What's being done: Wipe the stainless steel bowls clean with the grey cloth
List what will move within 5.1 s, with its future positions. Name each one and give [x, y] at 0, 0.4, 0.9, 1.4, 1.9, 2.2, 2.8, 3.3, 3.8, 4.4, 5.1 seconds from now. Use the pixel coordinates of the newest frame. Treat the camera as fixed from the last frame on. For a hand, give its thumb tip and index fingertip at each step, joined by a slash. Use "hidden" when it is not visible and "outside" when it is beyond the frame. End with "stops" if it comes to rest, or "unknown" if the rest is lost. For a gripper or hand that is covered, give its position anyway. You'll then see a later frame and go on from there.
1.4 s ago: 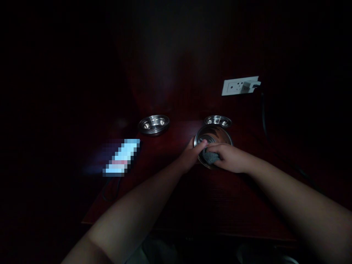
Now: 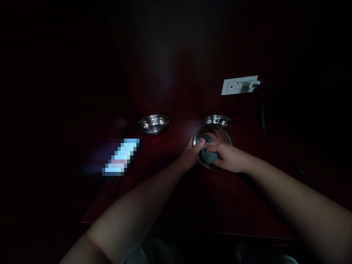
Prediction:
left hand: [204, 139]/[205, 137] [205, 139]/[205, 137] [208, 141]/[204, 134] [211, 144]/[206, 134] [211, 144]/[206, 135] [211, 144]/[206, 134] [212, 145]/[206, 135] [214, 147]/[205, 133] [212, 145]/[204, 133] [210, 144]/[206, 134] [206, 139]/[208, 138]

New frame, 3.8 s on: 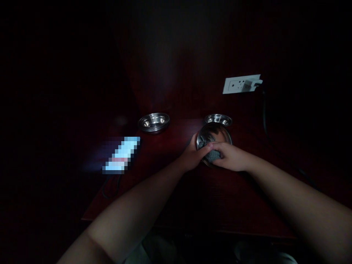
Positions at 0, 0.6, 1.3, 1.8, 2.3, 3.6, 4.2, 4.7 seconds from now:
left hand: [213, 144]/[205, 132] [211, 143]/[206, 133] [207, 138]/[209, 137] [206, 138]/[208, 136] [204, 135]/[206, 134] [206, 137]/[208, 136] stops
right hand: [212, 160]/[205, 158] [213, 161]/[205, 160] [212, 165]/[209, 167] [216, 163]/[210, 166] [217, 154]/[200, 145] [214, 161]/[205, 160] stops

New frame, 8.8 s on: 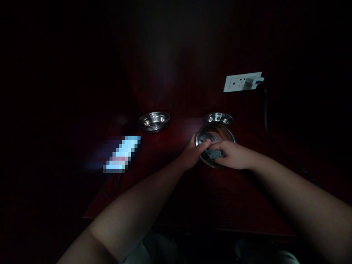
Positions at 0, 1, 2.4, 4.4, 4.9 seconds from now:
stainless steel bowl: [216, 145] [214, 144] [215, 143] [207, 137] [208, 138]
grey cloth: [215, 153] [212, 154] [211, 155] [207, 151] [207, 149]
left hand: [210, 140]/[207, 133] [208, 137]/[206, 132] [207, 137]/[206, 134] [194, 131]/[197, 131] [202, 134]/[198, 129]
right hand: [216, 159]/[212, 161] [214, 161]/[205, 158] [217, 161]/[212, 161] [213, 157]/[206, 155] [214, 154]/[206, 148]

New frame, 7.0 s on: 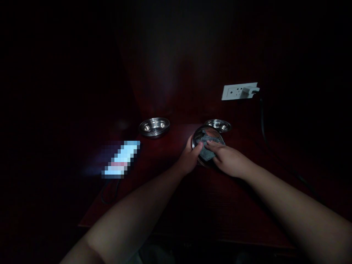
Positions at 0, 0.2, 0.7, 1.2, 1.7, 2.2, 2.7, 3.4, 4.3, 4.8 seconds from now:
stainless steel bowl: [208, 146] [210, 148] [210, 149] [210, 149] [207, 147] [201, 142] [199, 137] [202, 139] [211, 151] [216, 160]
grey cloth: [206, 150] [206, 148] [206, 155] [208, 157] [210, 161] [224, 140] [230, 130] [233, 138] [232, 141] [230, 141]
left hand: [203, 141]/[199, 134] [203, 141]/[202, 135] [201, 140]/[202, 138] [198, 139]/[200, 138] [194, 138]/[197, 137] [187, 135]/[191, 134] [182, 136]/[185, 131] [187, 136]/[189, 133] [198, 144]/[201, 142] [203, 147]/[210, 147]
right hand: [214, 157]/[203, 146] [214, 156]/[202, 143] [210, 162]/[196, 157] [211, 165]/[206, 169] [214, 168]/[208, 169] [222, 146]/[217, 144] [234, 128]/[233, 133] [240, 121]/[219, 128] [222, 134]/[220, 142] [222, 138]/[220, 143]

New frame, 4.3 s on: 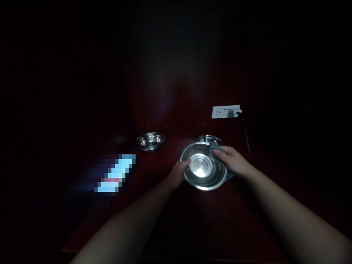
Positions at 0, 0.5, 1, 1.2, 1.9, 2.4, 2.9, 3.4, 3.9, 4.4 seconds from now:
stainless steel bowl: [203, 166] [208, 174] [196, 153] [194, 153] [199, 158] [200, 165] [196, 160] [195, 160] [196, 162] [197, 164]
grey cloth: [221, 156] [219, 156] [214, 164] [213, 165] [218, 165] [219, 167] [214, 171] [215, 175] [218, 174] [219, 175]
left hand: [191, 159]/[195, 156] [195, 162]/[202, 161] [188, 153]/[184, 145] [184, 152]/[184, 147] [190, 156]/[190, 153] [187, 155]/[193, 154] [188, 154]/[191, 153] [185, 154]/[192, 156] [185, 156]/[193, 158] [186, 156]/[195, 160]
right hand: [211, 150]/[211, 157] [212, 154]/[210, 158] [210, 148]/[208, 152] [208, 150]/[206, 154] [212, 148]/[211, 156] [209, 151]/[208, 158] [208, 153]/[205, 160] [206, 155]/[205, 163] stops

